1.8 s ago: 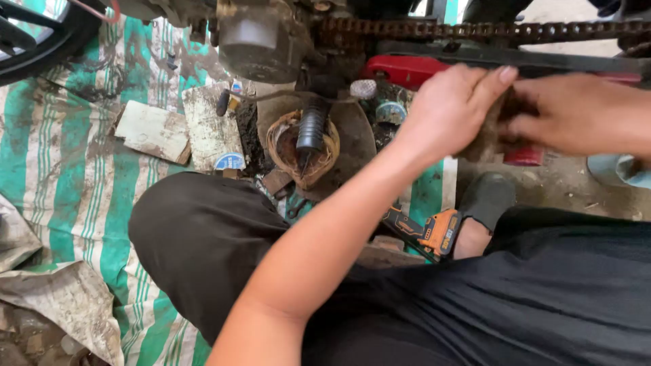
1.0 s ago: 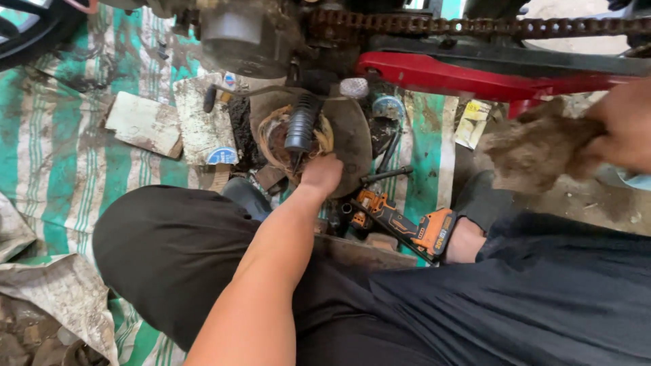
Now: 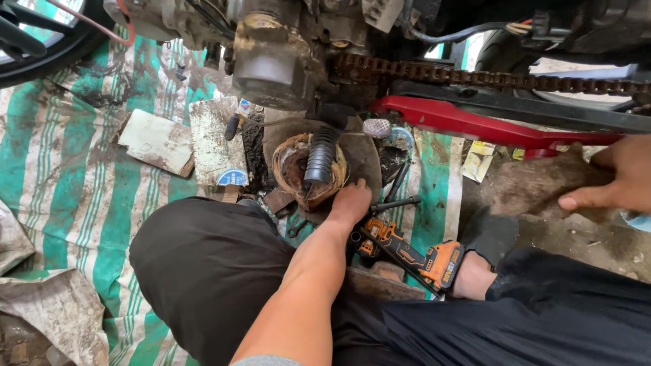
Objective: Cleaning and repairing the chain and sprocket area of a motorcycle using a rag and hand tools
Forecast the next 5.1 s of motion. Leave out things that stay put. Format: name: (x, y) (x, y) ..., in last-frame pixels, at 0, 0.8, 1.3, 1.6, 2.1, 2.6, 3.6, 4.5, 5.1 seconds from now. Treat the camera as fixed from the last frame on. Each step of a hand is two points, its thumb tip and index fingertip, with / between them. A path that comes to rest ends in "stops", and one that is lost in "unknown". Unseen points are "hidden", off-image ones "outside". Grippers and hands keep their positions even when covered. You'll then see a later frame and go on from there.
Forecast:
dirty brown rag: (537, 183) (599, 191) (501, 178) (501, 174) (478, 200) stops
small metal sprocket retainer plate: hidden hidden hidden hidden (353, 132) (362, 132) (363, 144) (355, 139) (359, 145)
left hand: (362, 196)/(361, 197) (361, 198)/(363, 196) (370, 221)/(366, 213) (359, 203)/(360, 198) (354, 144)/(336, 132) (362, 144)/(345, 134) (353, 167)/(349, 111) (328, 132)/(342, 115) (339, 133)/(347, 133)
right hand: (567, 208)/(593, 191) (627, 189)/(640, 183) (533, 152)/(533, 141) (509, 161)/(504, 128) (386, 143)/(373, 137) (378, 137)/(376, 139) (389, 149)/(383, 154) (386, 167)/(368, 169) (380, 164)/(377, 168)

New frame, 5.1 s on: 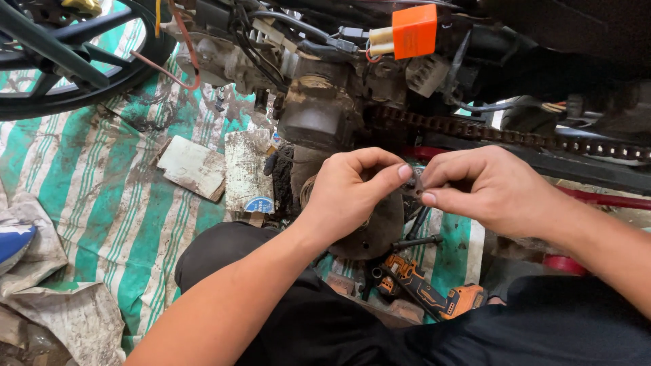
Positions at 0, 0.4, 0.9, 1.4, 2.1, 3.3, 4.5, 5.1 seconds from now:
dirty brown rag: (524, 247) (524, 247) (524, 247) (524, 247) (524, 247) (535, 242) (484, 198) (474, 226)
small metal sprocket retainer plate: (415, 183) (424, 183) (421, 206) (423, 207) (428, 208) (450, 197) (433, 184) (434, 186)
left hand: (402, 173)/(405, 172) (406, 208)/(416, 166) (395, 204)/(410, 195) (414, 232)/(427, 173) (421, 236)/(429, 195) (449, 225)/(459, 183) (431, 204)/(444, 175) (434, 209)/(446, 174)
right hand: (431, 201)/(427, 204) (451, 200)/(450, 210) (444, 205)/(435, 212) (452, 218)/(445, 226) (460, 218)/(450, 228) (525, 211)/(527, 218) (525, 146)/(518, 165) (496, 161)/(454, 162)

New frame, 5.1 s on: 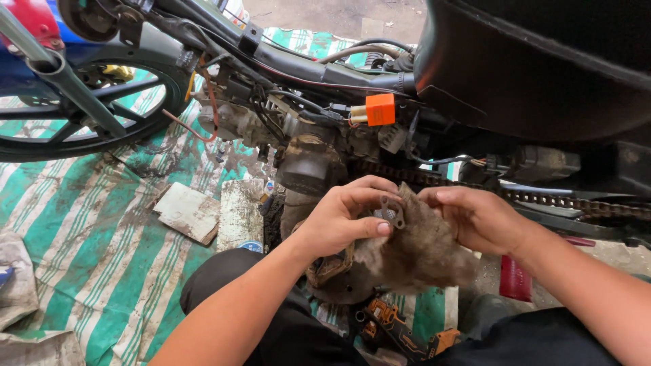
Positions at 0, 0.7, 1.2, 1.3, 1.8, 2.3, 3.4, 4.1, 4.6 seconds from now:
dirty brown rag: (422, 246) (435, 236) (440, 217) (420, 222) (379, 218) (383, 221) (392, 222) (398, 231) (384, 220)
left hand: (389, 231)/(398, 205) (404, 242)/(410, 216) (382, 242)/(382, 239) (365, 206)/(376, 211) (346, 222)/(382, 178) (374, 217)/(386, 177) (368, 202)/(381, 190) (387, 215)/(394, 213) (354, 195)/(367, 186)
right hand: (439, 197)/(409, 198) (437, 197)/(428, 209) (475, 175)/(458, 174) (463, 186)/(444, 181) (431, 194)/(437, 215) (415, 207)/(430, 221) (440, 194)/(448, 218) (411, 218)/(416, 220) (439, 199)/(435, 210)

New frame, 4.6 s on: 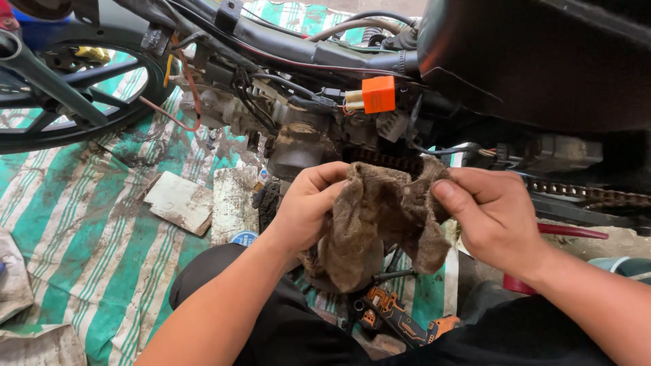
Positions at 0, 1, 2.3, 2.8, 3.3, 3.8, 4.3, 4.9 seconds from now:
dirty brown rag: (384, 213) (380, 227) (385, 208) (389, 215) (381, 222) (384, 230) (377, 219) (387, 222)
small metal sprocket retainer plate: hidden hidden hidden (384, 186) (386, 188) (392, 191) (394, 198) (399, 209)
left hand: (351, 186)/(365, 176) (375, 196)/(379, 204) (375, 202)/(372, 202) (357, 195)/(366, 197) (359, 194)/(368, 201) (376, 204)/(376, 206) (373, 207)/(379, 190) (373, 211)/(378, 210)
right hand: (443, 189)/(439, 201) (417, 186)/(404, 205) (403, 208)/(392, 179) (460, 177)/(432, 162) (416, 206)/(404, 170) (414, 204)/(403, 204) (416, 212)/(408, 193) (426, 221)/(424, 204)

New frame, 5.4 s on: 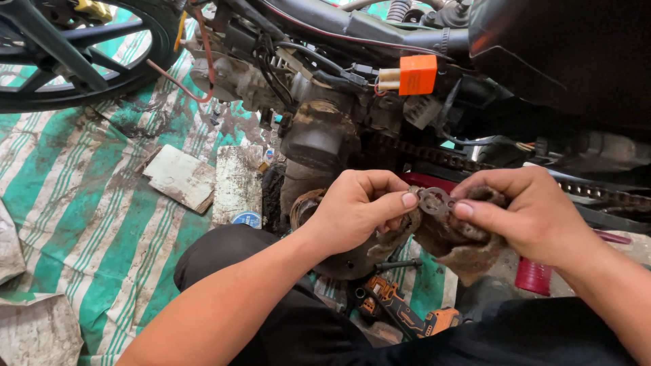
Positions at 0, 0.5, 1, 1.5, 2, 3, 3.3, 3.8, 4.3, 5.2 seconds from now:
dirty brown rag: (453, 234) (506, 264) (545, 259) (495, 250) (490, 265) stops
small metal sprocket retainer plate: (435, 202) (449, 219) (458, 214) (443, 250) (399, 228) (399, 200) (396, 196) (388, 189) hidden hidden
left hand: (409, 201)/(411, 209) (452, 252)/(457, 187) (461, 232)/(468, 197) (437, 264)/(449, 237) (397, 237)/(406, 214) (382, 194)/(386, 201) (383, 188)/(387, 200) (378, 172)/(382, 188) (369, 154)/(375, 166) (372, 146)/(376, 151)
right hand: (463, 211)/(456, 208) (484, 226)/(474, 230) (597, 223)/(585, 216) (495, 258)/(483, 239) (421, 229)/(417, 238) (417, 206)/(414, 208) (414, 204)/(408, 207) (406, 197)/(401, 194) (432, 180)/(431, 174) (455, 189)/(449, 183)

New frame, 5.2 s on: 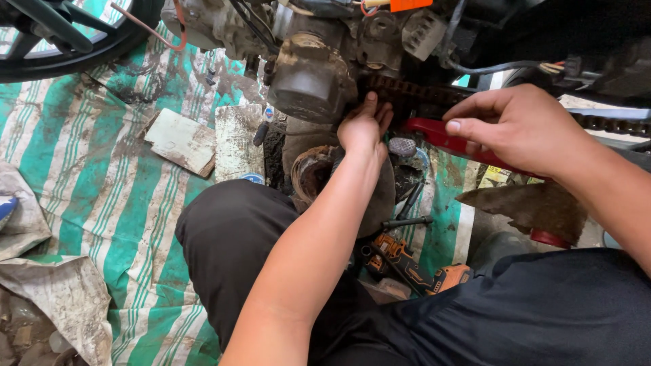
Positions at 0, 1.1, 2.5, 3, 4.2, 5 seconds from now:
left hand: (368, 95)/(373, 102) (371, 98)/(375, 97) (383, 94)/(377, 95) (383, 93)/(379, 94) (385, 92)/(375, 98) (379, 104)/(378, 92)
right hand: (458, 129)/(451, 124) (456, 138)/(450, 136) (452, 143)/(446, 138) (448, 144)/(445, 139) (463, 153)/(453, 149) (442, 185)/(433, 137)

